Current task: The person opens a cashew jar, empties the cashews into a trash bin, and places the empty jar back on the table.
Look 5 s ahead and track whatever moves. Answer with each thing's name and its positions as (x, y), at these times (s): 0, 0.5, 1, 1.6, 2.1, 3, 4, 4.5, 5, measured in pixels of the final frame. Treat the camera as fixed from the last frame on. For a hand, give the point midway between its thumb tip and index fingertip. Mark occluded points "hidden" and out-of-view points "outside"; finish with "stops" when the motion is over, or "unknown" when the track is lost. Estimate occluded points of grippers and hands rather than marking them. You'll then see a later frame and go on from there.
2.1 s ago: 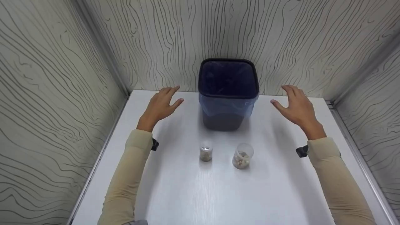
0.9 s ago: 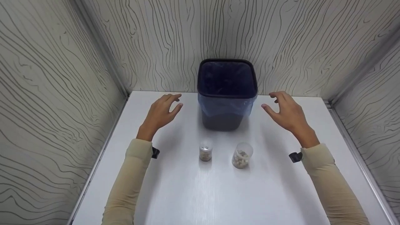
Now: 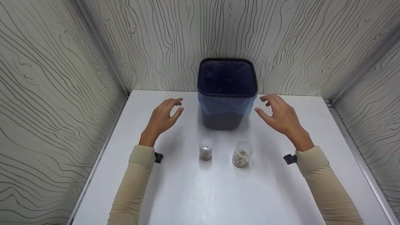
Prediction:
left hand: (188, 110) (189, 112) (190, 115) (193, 120) (195, 125) (198, 134) (204, 142) (206, 147) (208, 149)
right hand: (264, 111) (258, 113) (253, 114) (246, 118) (240, 122) (232, 130) (223, 135) (217, 140) (213, 144)

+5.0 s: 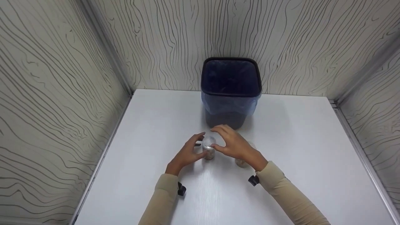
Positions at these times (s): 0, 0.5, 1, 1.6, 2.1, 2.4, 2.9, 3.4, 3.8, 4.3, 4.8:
small clear cashew jar: (209, 153) (208, 152) (206, 150) (206, 151) (207, 151) (207, 151) (206, 150) (206, 148) (206, 147) (207, 145) (206, 144)

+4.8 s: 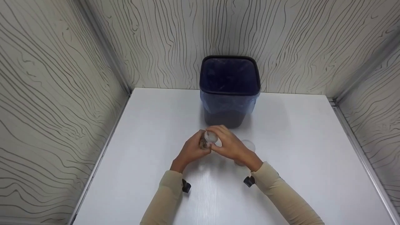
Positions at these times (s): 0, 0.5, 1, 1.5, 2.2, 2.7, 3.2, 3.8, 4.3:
small clear cashew jar: (205, 142) (206, 140) (207, 137) (208, 135) (210, 133) stops
round translucent jar lid: (211, 136) (213, 134) (215, 132) (215, 131) (218, 129) stops
right hand: (213, 142) (213, 139) (219, 131) (220, 131) (221, 133) (220, 134) (217, 135) (218, 135) (222, 128)

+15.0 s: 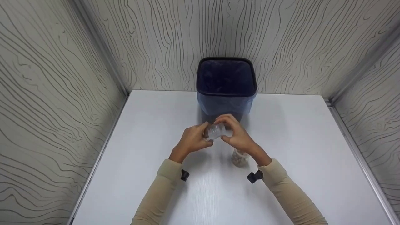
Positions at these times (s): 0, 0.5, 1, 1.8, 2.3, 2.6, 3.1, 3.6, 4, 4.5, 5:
small clear cashew jar: (210, 133) (210, 131) (211, 130) (211, 130) (211, 129) (212, 129) (212, 129) (212, 128) (211, 127) (211, 126) (210, 123)
round translucent jar lid: (221, 129) (222, 129) (221, 127) (223, 125) (225, 124) (226, 124) (227, 125) (229, 125) (232, 124) (234, 124) (237, 124)
left hand: (216, 140) (215, 140) (215, 140) (215, 140) (215, 139) (214, 139) (215, 139) (215, 137) (214, 137) (214, 136) (213, 132)
right hand: (223, 136) (223, 135) (224, 132) (226, 130) (230, 129) (229, 129) (229, 130) (232, 130) (234, 130) (237, 129) (240, 130)

